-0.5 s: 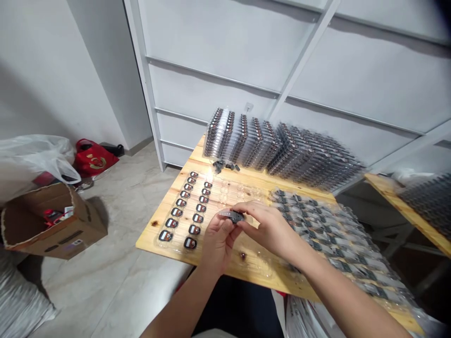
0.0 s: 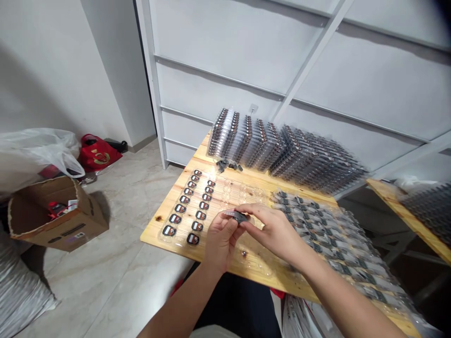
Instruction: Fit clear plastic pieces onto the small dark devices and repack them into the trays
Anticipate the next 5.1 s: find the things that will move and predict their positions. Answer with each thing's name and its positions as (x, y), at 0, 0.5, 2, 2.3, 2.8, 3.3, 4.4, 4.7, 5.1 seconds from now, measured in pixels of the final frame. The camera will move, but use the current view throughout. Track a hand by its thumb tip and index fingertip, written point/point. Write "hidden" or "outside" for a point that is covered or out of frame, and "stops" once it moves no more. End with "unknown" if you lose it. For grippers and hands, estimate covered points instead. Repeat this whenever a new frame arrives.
small dark device with white label: (239, 219) (241, 215) (250, 223) (256, 223) (255, 222) (250, 217) (349, 226) (360, 237) (372, 247)
dark cover with clear plastic tab: (240, 216) (242, 214) (251, 221) (259, 221) (257, 220) (252, 216) (353, 226) (363, 236) (376, 246)
left hand: (238, 219)/(236, 213) (239, 218)/(238, 212) (251, 225)/(245, 220) (258, 224)/(252, 218) (255, 223)/(249, 216) (250, 217)/(246, 210) (346, 241)/(331, 233) (376, 252)/(374, 250) (377, 266)/(380, 261)
right hand: (245, 221)/(237, 211) (248, 219)/(240, 207) (256, 225)/(248, 217) (264, 227)/(255, 217) (260, 226)/(253, 217) (256, 222)/(249, 212) (354, 233)/(345, 220) (371, 244)/(362, 234) (369, 251)/(360, 242)

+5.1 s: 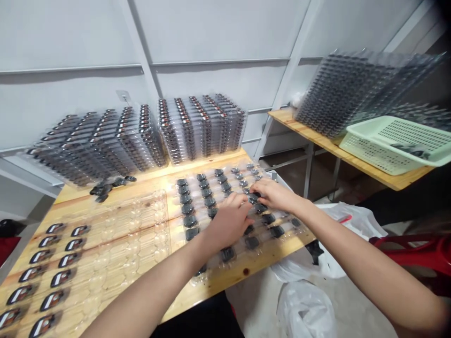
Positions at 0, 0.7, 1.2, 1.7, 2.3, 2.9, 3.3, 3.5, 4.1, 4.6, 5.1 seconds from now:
dark cover with clear plastic tab: hidden hidden hidden hidden hidden hidden (81, 198) (117, 184) (130, 188) (106, 190) (5, 304)
left hand: (253, 220)/(256, 212) (260, 234)/(258, 225) outside outside outside outside outside outside unknown
right hand: (260, 198)/(251, 194) (260, 200)/(253, 201) outside outside outside outside (94, 211)/(98, 206) (123, 187)/(126, 183) (135, 189)/(136, 187) (106, 198)/(113, 195) (24, 284)/(22, 288)

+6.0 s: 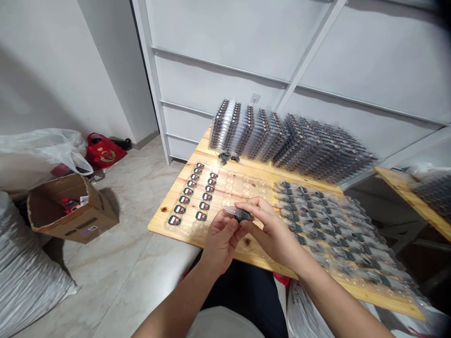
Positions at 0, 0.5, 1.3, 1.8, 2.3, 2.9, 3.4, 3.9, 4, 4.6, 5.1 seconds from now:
small dark device with white label: (240, 217) (239, 217) (238, 218) (239, 214) (238, 212) (240, 209) (243, 204) (327, 216) (353, 216) (368, 222) (367, 223)
dark cover with clear plastic tab: (242, 214) (240, 215) (238, 216) (237, 213) (235, 211) (239, 207) (243, 203) (333, 216) (358, 215) (376, 222) (374, 222)
left hand: (238, 218)/(239, 211) (237, 218)/(237, 212) (235, 220)/(238, 213) (236, 217)/(235, 210) (237, 213)/(234, 208) (236, 209)/(235, 204) (241, 205)/(238, 199) (307, 231)/(302, 226) (324, 237)/(319, 234) (383, 246)/(383, 240) (385, 247)/(377, 234)
right hand: (246, 221)/(235, 209) (244, 221)/(233, 209) (242, 223)/(233, 211) (241, 220)/(236, 206) (240, 218)/(235, 205) (239, 215)/(235, 203) (243, 211)/(238, 200) (328, 222)/(323, 211) (353, 222)/(349, 213) (362, 227)/(355, 220) (363, 226)/(354, 221)

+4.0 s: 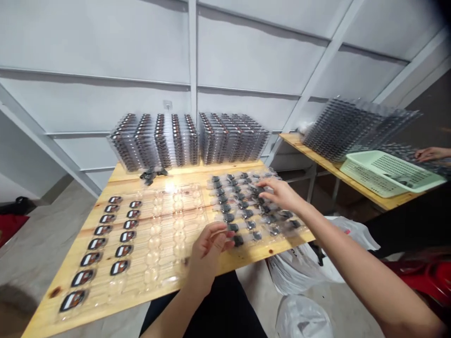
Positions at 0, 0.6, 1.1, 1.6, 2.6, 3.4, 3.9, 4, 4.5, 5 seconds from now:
small dark device with white label: (259, 190) (274, 187) (275, 187) hidden hidden hidden hidden hidden hidden hidden
dark cover with clear plastic tab: (259, 189) (274, 187) (275, 187) hidden hidden hidden hidden hidden hidden hidden
left hand: (225, 232)/(227, 227) (283, 204)/(282, 199) (287, 203)/(282, 194) (297, 240)/(283, 226) outside outside outside outside outside outside/(86, 323)
right hand: (260, 195)/(256, 189) (275, 192)/(270, 188) (275, 190)/(270, 189) (271, 188)/(268, 185) (115, 275)/(110, 276) (116, 274)/(110, 275) (118, 273)/(111, 268) (117, 273)/(110, 266) (118, 274)/(112, 273) (106, 279)/(96, 267)

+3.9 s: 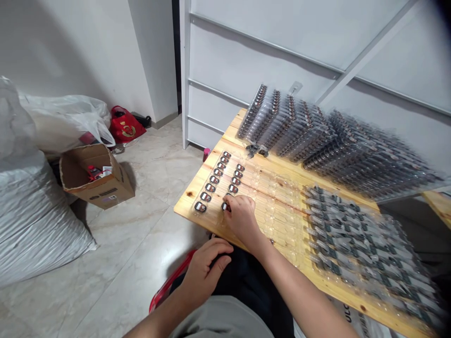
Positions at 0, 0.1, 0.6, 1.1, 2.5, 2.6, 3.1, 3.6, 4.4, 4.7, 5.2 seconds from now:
small dark device with white label: (225, 207) (226, 207) (225, 206) (231, 207) (248, 200) (250, 199) (272, 205) (275, 212) (279, 212) stops
dark cover with clear plastic tab: hidden hidden hidden hidden (273, 150) (277, 148) (276, 202) (279, 211) (281, 211) stops
left hand: (228, 257)/(234, 253) (227, 257)/(234, 253) (226, 256)/(234, 253) (224, 242)/(227, 230) (251, 197)/(244, 191) (252, 195)/(247, 189) (271, 205)/(267, 200) (278, 214)/(276, 206) (285, 217)/(277, 207) (285, 220)/(278, 207) (286, 215)/(278, 209)
right hand: (230, 210)/(224, 202) (230, 209)/(225, 200) (231, 210)/(225, 206) (236, 210)/(229, 196) (272, 153)/(273, 150) (276, 153)/(277, 150) (286, 208)/(277, 199) (286, 217)/(277, 206) (288, 218)/(281, 207) stops

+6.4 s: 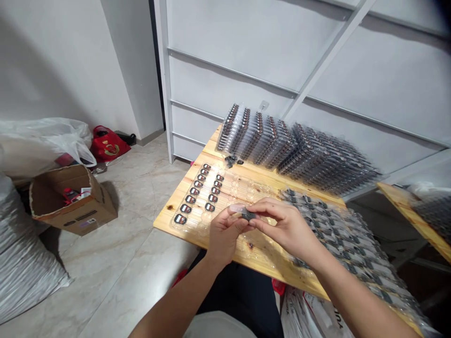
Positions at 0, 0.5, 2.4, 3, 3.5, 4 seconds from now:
small dark device with white label: (247, 216) (276, 230) hidden hidden hidden hidden
dark cover with clear plastic tab: (248, 214) (276, 229) hidden hidden hidden hidden
left hand: (249, 219)/(247, 209) (280, 234)/(276, 225) (398, 293)/(375, 271) (229, 284)/(236, 271) (215, 276)/(221, 264) (203, 225)/(205, 214)
right hand: (253, 219)/(247, 212) (281, 236)/(275, 228) (361, 223)/(354, 217) (214, 209)/(211, 205) (211, 208)/(210, 204) (215, 208)/(210, 196)

